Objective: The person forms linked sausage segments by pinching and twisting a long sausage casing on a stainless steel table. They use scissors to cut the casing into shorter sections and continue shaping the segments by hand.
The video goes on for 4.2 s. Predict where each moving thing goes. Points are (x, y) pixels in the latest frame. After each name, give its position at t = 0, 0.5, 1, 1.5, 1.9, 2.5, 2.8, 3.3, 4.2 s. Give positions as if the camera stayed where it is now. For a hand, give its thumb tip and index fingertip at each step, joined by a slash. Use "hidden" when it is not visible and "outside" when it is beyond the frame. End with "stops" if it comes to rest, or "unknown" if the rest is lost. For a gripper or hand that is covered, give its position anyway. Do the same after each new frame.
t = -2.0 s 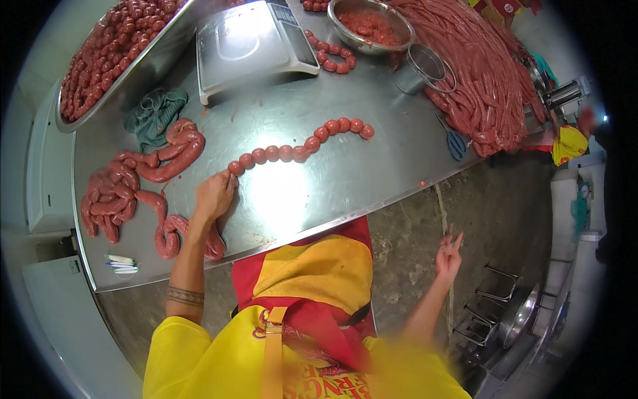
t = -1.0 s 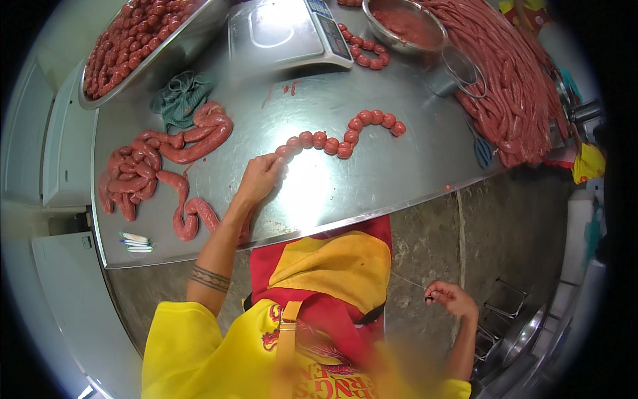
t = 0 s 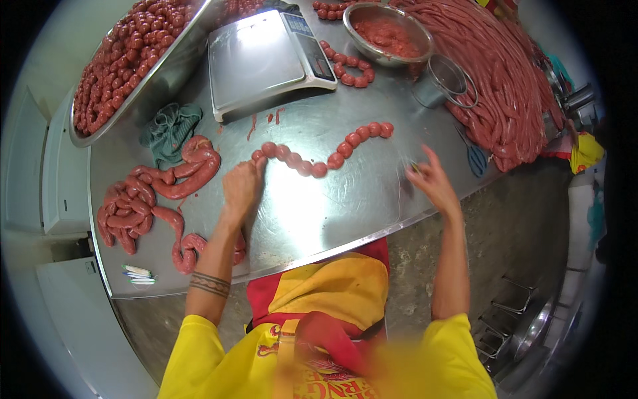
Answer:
chain of round sausage links: (320, 169) (315, 159) (322, 143) (321, 146) (320, 143) (317, 150) (317, 153) (319, 157) (319, 164)
long stuffed sausage casing: (190, 242) (223, 251) (193, 244) (232, 243) (235, 236) (192, 242) stops
small spool of string: (413, 169) (420, 207) (425, 244) (427, 276) (345, 188) (443, 340) hidden hidden hidden
left hand: (264, 161)/(254, 172) (247, 182)/(243, 190) (251, 168)/(248, 175) (253, 169)/(253, 178) (252, 166)/(255, 181) (248, 171)/(245, 176) (249, 187)/(244, 193) (252, 194)/(251, 197) (256, 210)/(254, 209)
right hand: (411, 178)/(422, 151) (452, 255)/(458, 250) (397, 150)/(410, 138) (423, 266)/(423, 265) (347, 202)/(350, 196) (455, 335)/(448, 333) (494, 241)/(502, 231) (288, 255)/(278, 218) (337, 162)/(340, 150)

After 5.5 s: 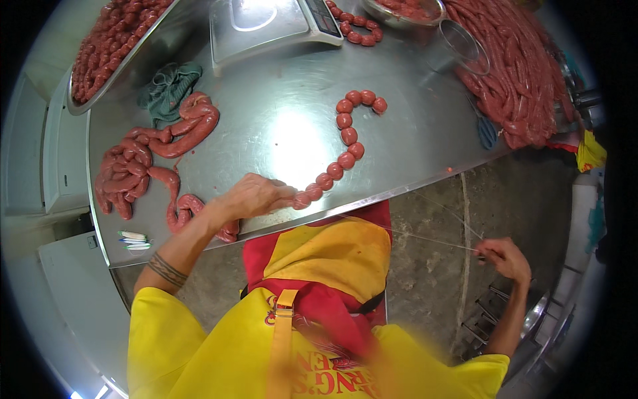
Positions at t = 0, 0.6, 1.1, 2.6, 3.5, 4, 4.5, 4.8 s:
chain of round sausage links: (354, 151) (311, 150) (313, 137) (322, 150) (298, 145) (298, 142) (311, 146) (312, 148)
long stuffed sausage casing: (188, 203) (215, 226) (191, 198) (188, 227) (162, 210) (192, 228) stops
blue-handled scissors: (483, 126) (483, 126) (483, 126) (293, 176) (238, 191) (280, 158) (345, 181) (298, 194)
small spool of string: (480, 257) (487, 271) (483, 248) (305, 177) (268, 208) (287, 180) (345, 196) (303, 213)
left hand: (290, 206)/(286, 199) (243, 203)/(238, 200) (241, 214)/(234, 206) (248, 158)/(239, 147) (228, 186)/(225, 175) (230, 175)/(218, 144) (241, 138)/(243, 138) (220, 139)/(226, 137)
right hand: (491, 250)/(484, 243) (479, 268)/(478, 268) (487, 244)/(484, 243) (309, 204)/(314, 193) (255, 190)/(270, 209) (313, 155)/(302, 181) (365, 192)/(355, 198) (333, 205)/(316, 215)

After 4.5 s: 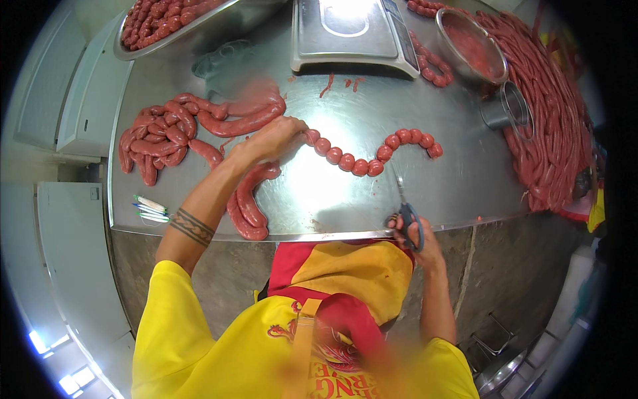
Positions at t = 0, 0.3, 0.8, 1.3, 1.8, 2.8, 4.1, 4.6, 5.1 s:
chain of round sausage links: (375, 168) (376, 170) (376, 170) (379, 170) (386, 174) (400, 175) hidden hidden hidden
blue-handled scissors: (406, 209) (365, 213) (360, 207) (378, 216) (368, 198) (480, 150) stops
small spool of string: (392, 221) (352, 229) (344, 227) (360, 236) (339, 219) hidden (493, 197) hidden hidden
left hand: (300, 137)/(301, 138) (276, 133)/(281, 132) (312, 143)/(312, 143) (346, 154)/(351, 153) (333, 155)/(331, 154) (399, 162)/(392, 171) (512, 79)/(515, 77) (499, 119)/(496, 110) (482, 91)/(480, 81)
right hand: (414, 223)/(398, 225) (387, 229)/(360, 233) (393, 220)/(357, 230) (407, 232)/(371, 239) (405, 203)/(358, 217) (452, 236)/(446, 226) (487, 197)/(488, 195) (493, 196)/(494, 195) (490, 191)/(491, 190)

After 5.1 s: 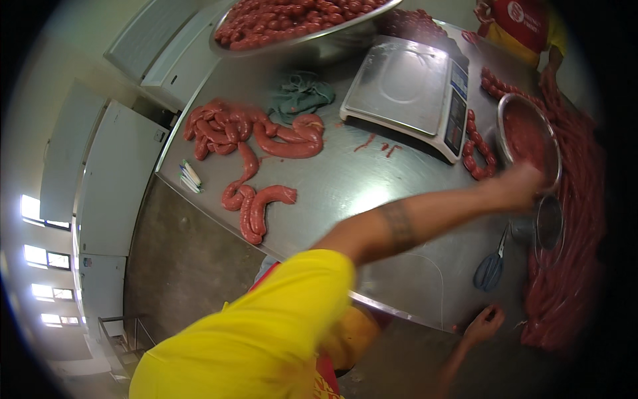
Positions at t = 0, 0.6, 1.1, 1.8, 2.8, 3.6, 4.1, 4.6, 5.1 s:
long stuffed sausage casing: (251, 218) (268, 222) (293, 194) (324, 152) (303, 150) (316, 165) (316, 165) (316, 165) (239, 210)
small spool of string: hidden hidden hidden (378, 229) hidden (311, 284) hidden hidden hidden
lump of sausage filling: hidden hidden hidden hidden (308, 233) (271, 160) (559, 124) hidden hidden
left hand: (524, 202)/(527, 190) (252, 228)/(253, 202) (261, 188)/(258, 185) (368, 200)/(370, 202) (331, 211)/(327, 229) (251, 112)/(269, 116) (569, 70)/(559, 69) (282, 180)/(272, 176) (217, 232)/(212, 221)
right hand: (493, 307)/(494, 306) (312, 227)/(311, 205) (339, 208)/(348, 201) (343, 243)/(358, 233) (330, 183)/(331, 186) (314, 268)/(306, 277) (368, 286)/(378, 287) (452, 270)/(470, 262) (383, 180)/(385, 168)

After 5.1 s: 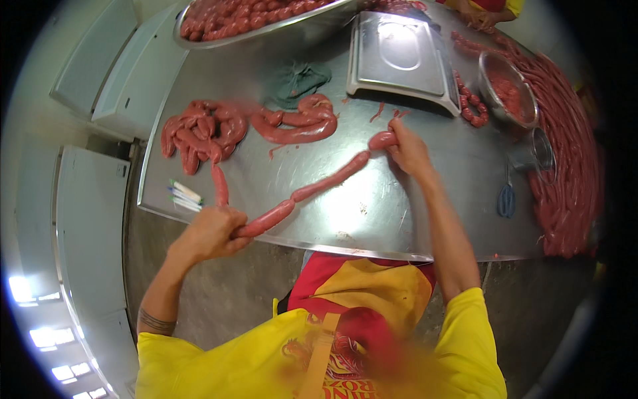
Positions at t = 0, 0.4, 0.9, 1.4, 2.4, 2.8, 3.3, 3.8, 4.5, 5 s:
long stuffed sausage casing: (299, 196) (350, 179) (311, 167) (179, 115) (385, 153) (348, 160) (387, 199) (350, 144) (370, 173) (440, 175)
small spool of string: hidden hidden hidden hidden hidden (482, 177) hidden hidden hidden (424, 164)
left hand: (246, 241)/(236, 231) (262, 184)/(265, 165) (204, 123)/(214, 109) (172, 115)/(174, 114) (250, 145)/(247, 114) (230, 159)/(224, 147) (334, 197)/(318, 209) (338, 156)/(335, 125) (385, 116)/(417, 103) (404, 102)/(424, 91)
right hand: (393, 141)/(393, 130) (466, 170)/(468, 158) (333, 152)/(326, 137) (234, 143)/(229, 138) (268, 126)/(265, 91) (458, 193)/(467, 172) (460, 176)/(467, 166) (424, 164)/(429, 160) (352, 183)/(376, 126) (414, 180)/(423, 148)

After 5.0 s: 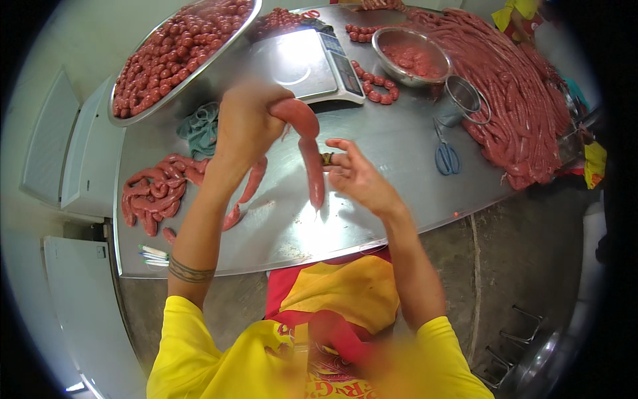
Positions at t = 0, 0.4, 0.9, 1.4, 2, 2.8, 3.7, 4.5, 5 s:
long stuffed sausage casing: (312, 165) (301, 146) (297, 146) (276, 171) (256, 184) (278, 175) (244, 177) (253, 168) (262, 171)
small spool of string: (327, 160) hidden hidden hidden (389, 149) (364, 146) hidden hidden hidden
left hand: (275, 116)/(289, 99) (274, 114)/(290, 93) (299, 137)/(292, 114) (238, 194)/(236, 188) (255, 215)/(238, 197) (279, 183)/(272, 175) (282, 156)/(278, 145) (311, 208)/(322, 216) (206, 252)/(215, 262)
right hand: (319, 178)/(324, 146) (288, 174)/(312, 131) (411, 153)/(414, 150) (370, 150)/(379, 141) (381, 160)/(381, 144) (347, 167)/(347, 152) (320, 190)/(330, 186) (301, 180)/(307, 165) (310, 176)/(318, 158)

